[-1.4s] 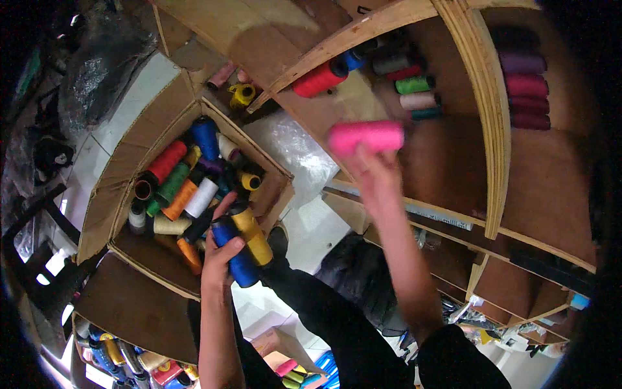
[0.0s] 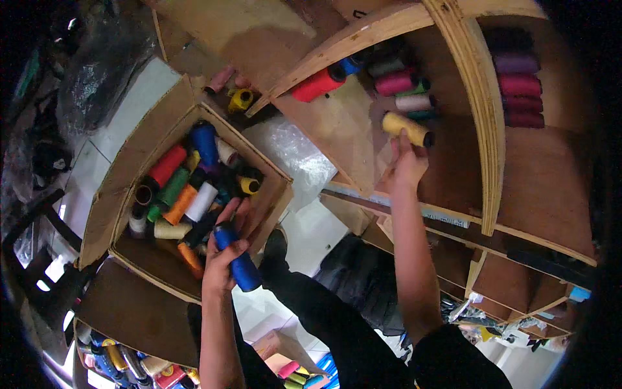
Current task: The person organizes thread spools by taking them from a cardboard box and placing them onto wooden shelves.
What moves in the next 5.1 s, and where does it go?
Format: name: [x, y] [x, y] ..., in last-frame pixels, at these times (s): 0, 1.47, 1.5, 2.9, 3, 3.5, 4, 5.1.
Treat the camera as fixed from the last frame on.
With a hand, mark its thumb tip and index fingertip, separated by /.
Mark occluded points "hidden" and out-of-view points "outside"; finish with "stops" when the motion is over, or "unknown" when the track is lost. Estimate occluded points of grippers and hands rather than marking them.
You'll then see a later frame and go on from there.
golden yellow thread spool: [406, 129] [411, 99] stops
blue thread spool: [238, 258] [420, 113] stops
white thread spool: [201, 202] [201, 202] [201, 202] [201, 202] [203, 211] [230, 221] [275, 235] [419, 128]
black thread spool: [199, 230] [199, 230] [199, 230] [199, 230] [199, 230] [232, 236] [259, 242] [255, 234]
left hand: [246, 246]/[235, 203] [240, 231]/[224, 201] [239, 232]/[221, 202] [229, 245]/[225, 240] [233, 246]/[229, 242] [236, 248]/[221, 214] [278, 262]/[266, 230] [276, 248]/[260, 225]
right hand: [404, 130]/[408, 128] [409, 114]/[418, 118] [406, 114]/[415, 118] [225, 219]/[200, 194] [229, 224]/[202, 197] [251, 251]/[234, 215] [295, 241]/[288, 211] [420, 127]/[428, 126]

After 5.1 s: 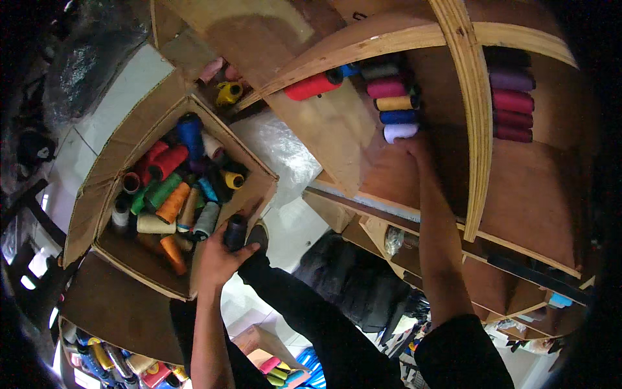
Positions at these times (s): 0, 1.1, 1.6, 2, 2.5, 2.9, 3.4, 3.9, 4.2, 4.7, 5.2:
black thread spool: [235, 232] [381, 68] hidden hidden hidden hidden hidden hidden hidden hidden hidden
green thread spool: [164, 191] [164, 191] [164, 191] [164, 191] [170, 180] [158, 266] [147, 273] [135, 278] [141, 273] hidden hidden
orange thread spool: [173, 202] [173, 202] [173, 202] [173, 202] [176, 227] [180, 254] [167, 252] [154, 256] [157, 253] [182, 263] [215, 255]
red thread spool: [169, 161] [169, 161] [169, 161] [169, 161] [169, 161] [169, 161] [179, 182] [143, 175] [158, 276] [258, 245] [374, 83]
dark teal thread spool: hidden hidden hidden hidden hidden hidden hidden hidden [115, 234] [162, 284] [196, 274]
left hand: [256, 247]/[240, 223] [266, 255]/[238, 204] [260, 253]/[233, 206] [217, 237]/[212, 228] [141, 245]/[144, 242] [165, 260]/[172, 237] [146, 276]/[151, 245] [128, 280]/[145, 238] [119, 263]/[142, 233] [139, 285]/[168, 229] [168, 274]/[189, 214]
right hand: [402, 131]/[410, 131] [359, 63]/[387, 56] [361, 70]/[372, 65] [246, 180]/[248, 167] [151, 187]/[178, 182] [173, 296]/[181, 222] [172, 165]/[186, 162] [133, 183]/[148, 159] [176, 265]/[173, 249] [265, 247]/[269, 206] [371, 80]/[394, 75]

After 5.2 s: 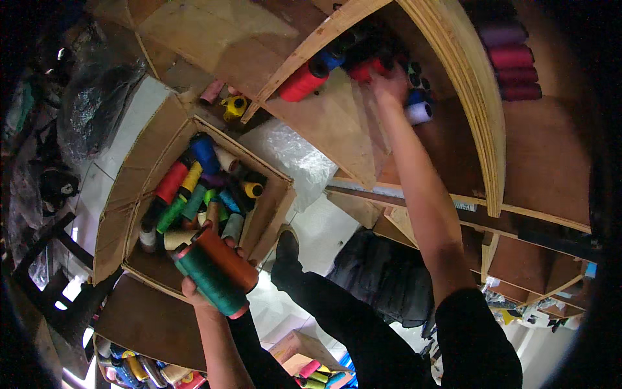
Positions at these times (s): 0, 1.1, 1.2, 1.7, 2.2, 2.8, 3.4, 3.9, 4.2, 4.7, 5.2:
green thread spool: hidden [230, 261] [230, 262] [229, 263] [245, 258] [247, 257] [285, 258] [401, 114] stops
orange thread spool: [229, 261] [240, 231] [248, 242] [248, 245] [266, 240] [398, 95] [393, 98] stops
dark teal thread spool: [211, 280] [267, 241] [328, 160] [381, 81] stops
cream thread spool: [179, 239] [179, 239] [179, 239] [179, 239] [179, 239] [179, 239] [179, 239] [179, 239] [179, 239] [179, 239] [208, 258]
left hand: [188, 283]/[207, 226] [235, 259]/[233, 229] [231, 258]/[230, 236] [231, 260]/[228, 237] [249, 256]/[243, 231] [253, 257]/[245, 210] [299, 270]/[273, 215] [274, 261]/[235, 215] [265, 258]/[254, 235] [181, 255]/[184, 252] [224, 271]/[198, 243]
right hand: [367, 66]/[390, 57] [267, 260]/[267, 245] [320, 177]/[319, 168] [364, 84]/[381, 83] [266, 259]/[271, 237] [387, 98]/[402, 93] [292, 253]/[286, 233] [406, 104]/[415, 96] [404, 112]/[416, 98] [203, 236]/[193, 222] [216, 266]/[201, 245]

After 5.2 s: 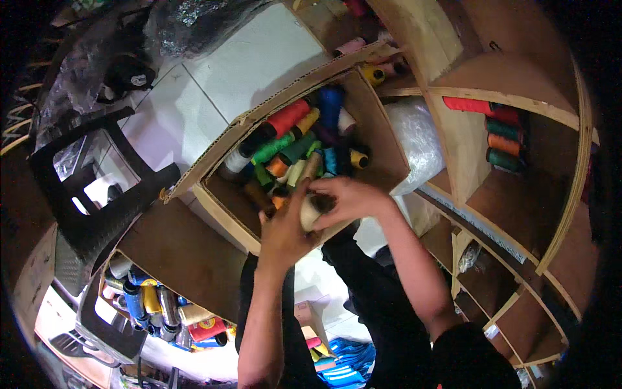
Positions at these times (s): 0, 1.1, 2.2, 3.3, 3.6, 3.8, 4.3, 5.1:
cream thread spool: [313, 210] [273, 208] hidden [349, 227] [355, 224] [379, 226] [507, 121] [500, 121]
pale blue-grey thread spool: hidden hidden [338, 261] [330, 238] [337, 237] [354, 241] [376, 237] [422, 216]
slim tan thread spool: [311, 167] hidden hidden [488, 95] [502, 104] stops
left hand: [321, 229]/[306, 190] [256, 189]/[267, 180] [290, 225]/[308, 217] [301, 211]/[319, 203] [305, 220]/[320, 199] [340, 240]/[345, 206] [362, 234]/[358, 182] [374, 218]/[365, 185]
right hand: [318, 221]/[306, 193] [308, 220]/[280, 205] [338, 289]/[330, 267] [483, 99]/[479, 95] [441, 170]/[434, 160] [377, 239]/[382, 221] [491, 122]/[499, 126] [408, 227]/[410, 209]

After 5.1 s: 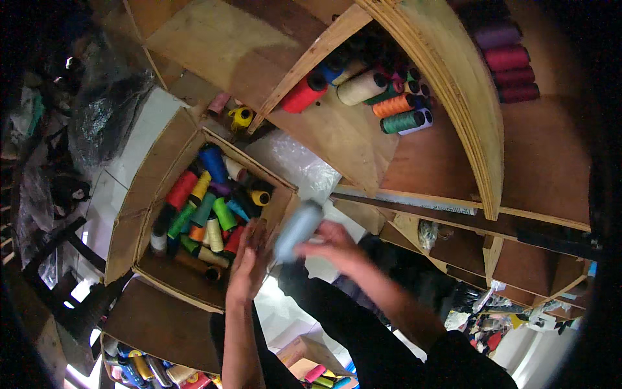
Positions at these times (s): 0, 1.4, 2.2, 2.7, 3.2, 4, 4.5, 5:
pale blue-grey thread spool: [297, 231] [375, 107] stops
large royal blue thread spool: [214, 164] [214, 245] [210, 265] [209, 275] [197, 270] [181, 263] [187, 270] [185, 277]
light grey thread spool: [158, 241] [158, 241] [158, 241] [183, 241] [209, 287] [181, 289] [174, 308] [174, 316]
bright green thread spool: [182, 220] [182, 220] [182, 220] [182, 220] [182, 220] [191, 212] [184, 290] [180, 298]
left hand: [252, 252]/[254, 223] [186, 249]/[210, 244] [213, 266]/[206, 257] [211, 267]/[207, 261] [174, 266]/[197, 251] [169, 281]/[180, 258] [150, 301]/[174, 265] [145, 306]/[162, 276]
right hand: [303, 244]/[305, 226] [231, 249]/[209, 218] [156, 229]/[159, 229] [194, 240]/[192, 229] [206, 263]/[197, 251] [203, 233]/[205, 218] [203, 261]/[207, 248] [229, 207]/[246, 177]

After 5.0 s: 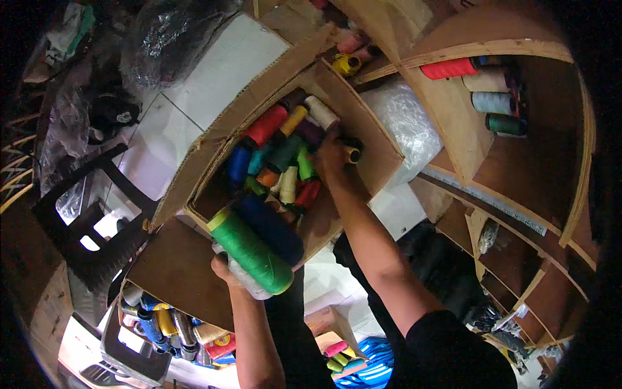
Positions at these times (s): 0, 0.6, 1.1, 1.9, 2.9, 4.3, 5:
large royal blue thread spool: [270, 229] [292, 218] hidden hidden [365, 214] [357, 219] [368, 213]
light grey thread spool: [243, 275] [262, 267] [284, 278] hidden [334, 267] [336, 275] [351, 245]
bright green thread spool: [251, 252] [274, 238] [297, 249] [301, 243] [326, 232] [319, 237] [489, 144]
turquoise thread spool: [327, 165] [330, 176] [332, 251] [345, 240] [399, 187] [500, 143] [530, 147]
charcoal thread spool: hidden [358, 185] [379, 258] [495, 147] [519, 125] stops
left hand: [202, 256]/[236, 223] [227, 248]/[264, 215] [255, 243]/[295, 206] [250, 233]/[333, 177] [289, 217]/[332, 181] [276, 230]/[346, 176] [319, 223]/[350, 183]
right hand: [313, 155]/[340, 129] [340, 161]/[341, 140] [320, 225]/[318, 194] [504, 148]/[504, 143] [404, 210]/[396, 195] [481, 144]/[479, 149] [503, 158]/[475, 139]

